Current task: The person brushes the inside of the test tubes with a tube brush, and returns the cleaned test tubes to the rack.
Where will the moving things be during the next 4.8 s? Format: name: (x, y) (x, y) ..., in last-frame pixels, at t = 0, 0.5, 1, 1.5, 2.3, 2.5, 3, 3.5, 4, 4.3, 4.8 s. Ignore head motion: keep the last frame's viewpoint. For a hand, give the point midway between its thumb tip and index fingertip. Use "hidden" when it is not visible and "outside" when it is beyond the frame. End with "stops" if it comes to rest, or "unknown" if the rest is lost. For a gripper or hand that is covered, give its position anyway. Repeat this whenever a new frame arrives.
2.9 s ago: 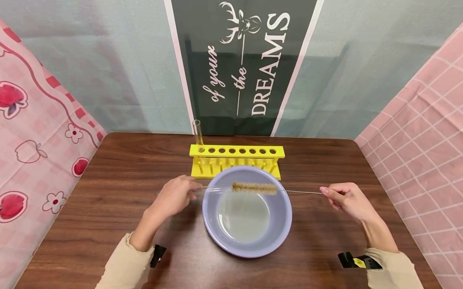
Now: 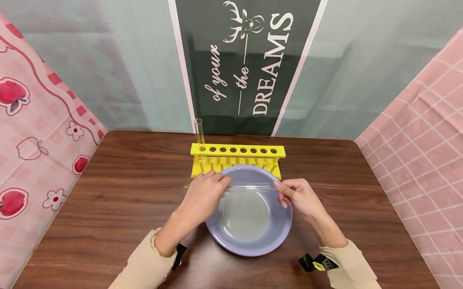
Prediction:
clear glass test tube: (231, 187) (231, 189) (227, 189) (228, 182) (226, 187) (225, 188) (225, 189) (224, 188) (217, 191) stops
wire test tube brush with tan bristles: (226, 187) (225, 190) (222, 190) (224, 183) (223, 187) (224, 188) (225, 189) (228, 188) (233, 190) (234, 190) (238, 190)
left hand: (229, 191) (217, 192) (212, 191) (213, 181) (211, 191) (213, 194) (210, 191) (209, 190) (207, 196) (205, 194) (201, 187)
right hand: (284, 194) (284, 194) (278, 194) (284, 187) (281, 192) (282, 193) (287, 194) (290, 194) (296, 197) (297, 196) (303, 193)

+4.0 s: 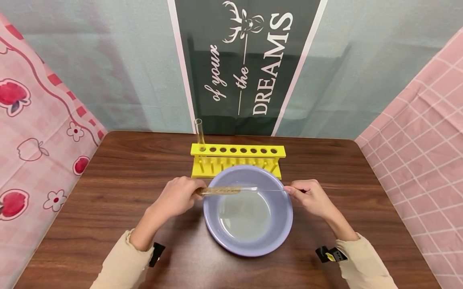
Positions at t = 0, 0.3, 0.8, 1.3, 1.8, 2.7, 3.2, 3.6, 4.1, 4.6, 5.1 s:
clear glass test tube: (218, 191) (217, 190) (218, 188) (216, 191) (212, 194) (213, 193) (209, 195) (204, 192) (201, 190) (196, 191) (193, 192)
wire test tube brush with tan bristles: (234, 190) (234, 190) (238, 190) (240, 191) (241, 193) (247, 192) (249, 194) (253, 191) (257, 188) (263, 189) (266, 189)
left hand: (207, 197) (205, 194) (201, 187) (202, 195) (199, 200) (195, 197) (194, 199) (191, 198) (186, 193) (184, 194) (183, 197)
right hand: (296, 197) (297, 196) (303, 193) (304, 198) (303, 199) (312, 196) (313, 201) (316, 198) (324, 192) (331, 192) (331, 194)

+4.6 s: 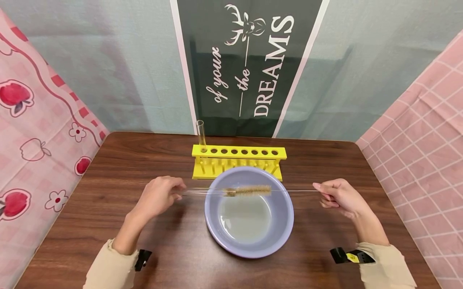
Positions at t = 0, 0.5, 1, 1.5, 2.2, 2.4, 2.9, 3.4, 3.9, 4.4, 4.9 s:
clear glass test tube: (197, 192) (194, 193) (197, 192) (209, 189) (225, 192) (226, 192) (227, 189) (228, 185) (227, 178) stops
wire test tube brush with tan bristles: (264, 190) (267, 191) (263, 191) (243, 188) (222, 192) (222, 192) (225, 189) (225, 185) (226, 178) (228, 178) (231, 178)
left hand: (185, 195) (184, 198) (185, 195) (194, 193) (210, 196) (211, 193) (214, 187) (210, 186) (210, 183) (211, 178) (214, 178)
right hand: (332, 194) (332, 195) (326, 198) (305, 195) (279, 199) (282, 196) (286, 192) (283, 194) (283, 183) (291, 187) (297, 185)

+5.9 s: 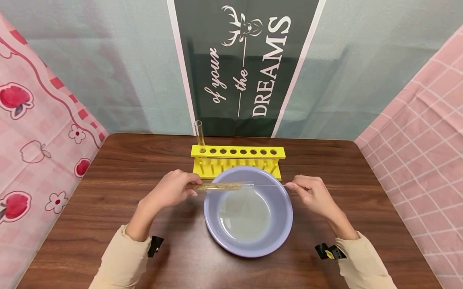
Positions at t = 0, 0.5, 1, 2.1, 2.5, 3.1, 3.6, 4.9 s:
clear glass test tube: (214, 187) (215, 187) (213, 189) (215, 188) (212, 190) (210, 191) (209, 189) (203, 189)
wire test tube brush with tan bristles: (235, 186) (236, 187) (234, 188) (239, 187) (240, 190) (243, 190) (251, 187) (258, 187)
left hand: (202, 192) (201, 190) (200, 195) (199, 191) (199, 194) (194, 196) (192, 192) (190, 193)
right hand: (297, 192) (302, 192) (294, 193) (304, 186) (304, 193) (306, 194) (316, 190) (323, 191)

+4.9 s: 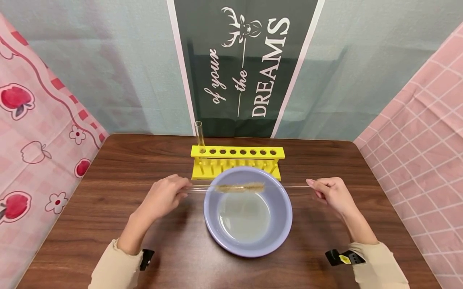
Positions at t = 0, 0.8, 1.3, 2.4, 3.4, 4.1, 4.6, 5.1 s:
clear glass test tube: (203, 189) (197, 196) (195, 195) (200, 208) (208, 191) (225, 190) (223, 196) (224, 197)
wire test tube brush with tan bristles: (258, 187) (262, 189) (265, 191) (265, 208) (246, 189) (223, 190) (221, 196) (223, 198)
left hand: (190, 193) (186, 203) (186, 200) (184, 201) (196, 195) (209, 194) (211, 201) (211, 206)
right hand: (322, 191) (324, 195) (329, 195) (323, 198) (307, 193) (278, 195) (279, 203) (277, 199)

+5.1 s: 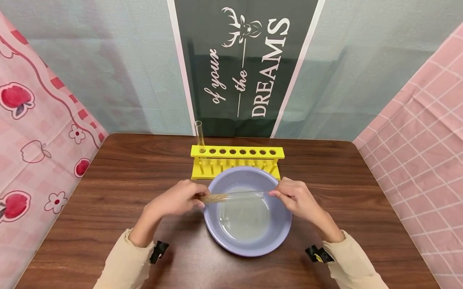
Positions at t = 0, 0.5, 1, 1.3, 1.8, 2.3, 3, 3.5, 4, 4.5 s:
clear glass test tube: (224, 197) (227, 189) (228, 185) (228, 189) (228, 195) (229, 196) (230, 191) (225, 195) stops
wire test tube brush with tan bristles: (223, 197) (224, 189) (229, 185) (228, 189) (230, 195) (231, 196) (236, 191) (235, 194) (238, 193) (242, 192)
left hand: (210, 206) (211, 193) (210, 187) (213, 193) (214, 203) (214, 201) (212, 195) (210, 201) (208, 200) (204, 198)
right hand: (277, 199) (284, 192) (291, 189) (290, 194) (286, 193) (294, 198) (300, 196) (300, 198) (303, 196) (310, 194)

